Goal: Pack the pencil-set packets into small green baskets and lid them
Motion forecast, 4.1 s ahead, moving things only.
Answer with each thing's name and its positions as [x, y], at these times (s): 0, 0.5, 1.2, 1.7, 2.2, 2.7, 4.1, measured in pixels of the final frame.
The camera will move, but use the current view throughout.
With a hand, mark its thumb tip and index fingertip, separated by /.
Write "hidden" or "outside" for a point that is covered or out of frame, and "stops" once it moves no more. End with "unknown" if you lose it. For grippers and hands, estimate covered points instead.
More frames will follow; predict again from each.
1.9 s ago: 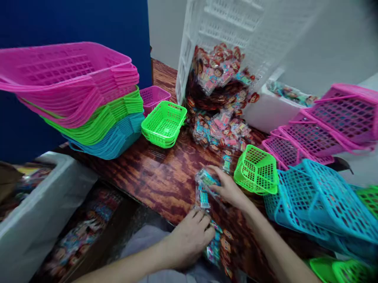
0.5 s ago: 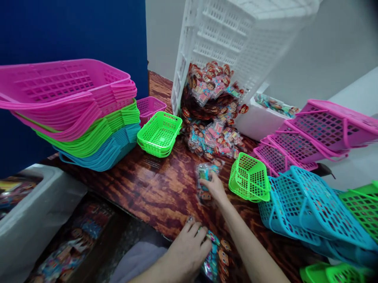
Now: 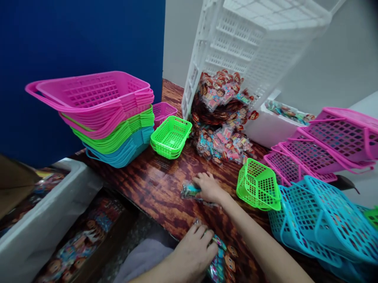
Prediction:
small bundle of teal pencil-set packets: [194, 191] [207, 197] [209, 206] [211, 212] [210, 212] [236, 199] [228, 203]
thick bundle of green and teal pencil-set packets: [220, 259] [219, 256] [199, 225] [201, 228] [202, 230] stops
left hand: [212, 267]/[215, 248] [209, 260]/[216, 241] [186, 234]/[197, 216] [190, 232]/[203, 216] [190, 236]/[204, 220] stops
right hand: [197, 197]/[195, 188] [215, 206]/[212, 181] [223, 217]/[213, 196] [221, 218]/[213, 204] [215, 221]/[211, 208] [243, 197]/[235, 193] [234, 199]/[226, 199]

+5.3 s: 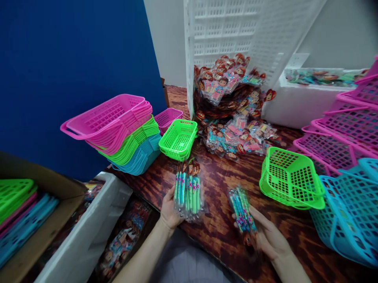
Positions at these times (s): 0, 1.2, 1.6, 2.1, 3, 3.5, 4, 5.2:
small bundle of teal pencil-set packets: [243, 217] [243, 205] [247, 206] stops
thick bundle of green and teal pencil-set packets: [188, 191] [216, 220] [205, 208] [204, 204] [207, 202] [205, 202] [204, 204] [201, 213]
left hand: [176, 187]/[190, 187] [201, 223]/[218, 213] [204, 220]/[203, 188] [199, 214]/[189, 183] [197, 208]/[196, 190] [198, 210]/[198, 188] [194, 210]/[195, 188] [190, 214]/[193, 183]
right hand: [248, 210]/[240, 204] [236, 211]/[235, 193] [210, 223]/[208, 194] [211, 205]/[209, 194] [214, 200]/[209, 194] [209, 210]/[207, 193] [211, 209]/[208, 195] [204, 223]/[208, 194]

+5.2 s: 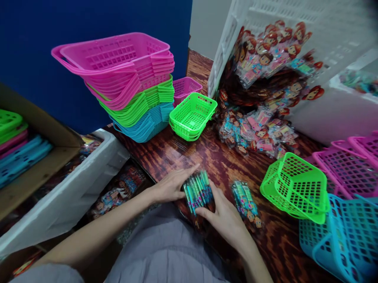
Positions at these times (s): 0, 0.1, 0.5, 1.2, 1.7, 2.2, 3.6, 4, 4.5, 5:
small bundle of teal pencil-set packets: [246, 204] [246, 204] [246, 204] [246, 204] [246, 204] [246, 204] [241, 196] [242, 194] [224, 200] [220, 197]
thick bundle of green and teal pencil-set packets: [198, 196] [199, 196] [199, 198] [199, 199] [201, 198] [200, 199] [209, 211] [211, 215] [217, 217] [216, 205]
left hand: [187, 193]/[199, 166] [187, 194]/[199, 167] [187, 194]/[199, 168] [184, 193]/[198, 169] [188, 194]/[200, 170] [188, 195]/[200, 171] [199, 199]/[218, 198] [204, 206]/[214, 206] [202, 202]/[236, 197] [221, 186]/[225, 170]
right hand: [200, 206]/[209, 179] [202, 202]/[209, 180] [215, 197]/[213, 184] [216, 200]/[212, 190] [222, 203]/[216, 188] [214, 196]/[212, 186] [238, 202]/[252, 190] [245, 207]/[243, 187] [220, 212]/[219, 194] [213, 221]/[222, 188]

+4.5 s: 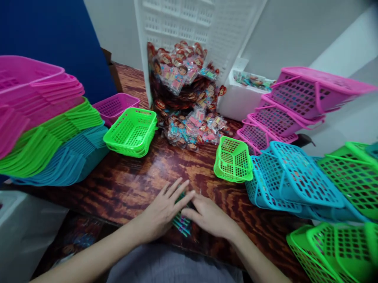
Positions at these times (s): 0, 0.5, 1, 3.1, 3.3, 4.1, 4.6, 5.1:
small bundle of teal pencil-set packets: [184, 201] [181, 201] [187, 208] hidden [223, 173] [217, 172] [222, 174] [224, 172]
thick bundle of green and teal pencil-set packets: [182, 222] [181, 210] [186, 217] hidden [224, 177] [218, 176] [223, 178] [224, 177]
small green basket: [233, 160] [233, 160] [233, 160] [227, 176] [225, 175] [232, 175] [238, 171] [238, 171]
left hand: [169, 214]/[193, 193] [175, 191]/[179, 173] [187, 177]/[191, 172] [208, 163]/[209, 157] [207, 165]/[208, 160] [207, 165]/[207, 156] [214, 168]/[216, 173] [218, 170]/[212, 173]
right hand: [182, 215]/[180, 198] [184, 226]/[183, 190] [192, 231]/[189, 200] unknown

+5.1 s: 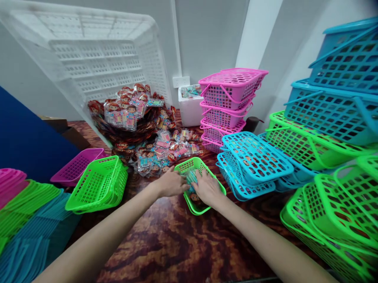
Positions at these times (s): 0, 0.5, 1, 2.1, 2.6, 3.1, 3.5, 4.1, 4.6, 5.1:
small bundle of teal pencil-set packets: [194, 186] [192, 190] [194, 193] [199, 180] [205, 177] stops
thick bundle of green and teal pencil-set packets: [196, 191] [194, 194] [195, 197] [200, 182] [206, 179] stops
bunch of green doll-print pencil-set packets: hidden hidden hidden [154, 163] [154, 163] [155, 171] [159, 169] [156, 188] [157, 209] [159, 205]
left hand: [188, 186]/[184, 193] [190, 197]/[186, 203] [186, 187]/[190, 186] [174, 196]/[173, 181] [143, 162]/[139, 164] [144, 174]/[141, 177] [147, 164]/[143, 166] [149, 189]/[146, 188] [153, 216]/[149, 212] [154, 230]/[157, 229]
right hand: [194, 182]/[197, 173] [192, 183]/[189, 177] [195, 183]/[193, 178] [200, 177]/[201, 169] [159, 200]/[154, 201] [167, 179]/[169, 173] [164, 169]/[169, 164] [156, 194]/[160, 184] [161, 209]/[162, 203] [169, 208]/[170, 197]

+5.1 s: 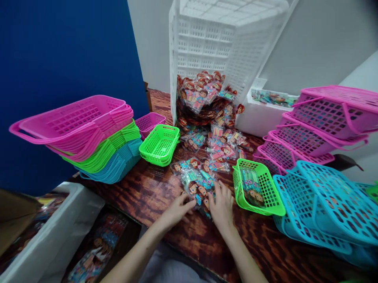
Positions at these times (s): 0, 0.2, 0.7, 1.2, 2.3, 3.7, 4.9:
bunch of green doll-print pencil-set packets: [196, 185] [194, 183] [193, 186] [197, 196] [184, 193] [177, 214] [200, 213]
teal doll-print pencil-set packet: hidden [212, 197] [213, 190] [227, 215] [233, 215] stops
teal doll-print pencil-set packet: hidden [201, 201] [201, 210] [197, 221] stops
left hand: [196, 202]/[194, 203] [185, 189]/[181, 194] [210, 221]/[217, 215] [194, 185]/[206, 186] [170, 202]/[181, 179] [168, 224]/[168, 196] [196, 210]/[183, 186]
right hand: [210, 192]/[211, 184] [217, 198]/[218, 196] [209, 188]/[220, 179] [229, 224]/[229, 207] [200, 209]/[193, 198] [187, 220]/[178, 206] [199, 205]/[190, 208]

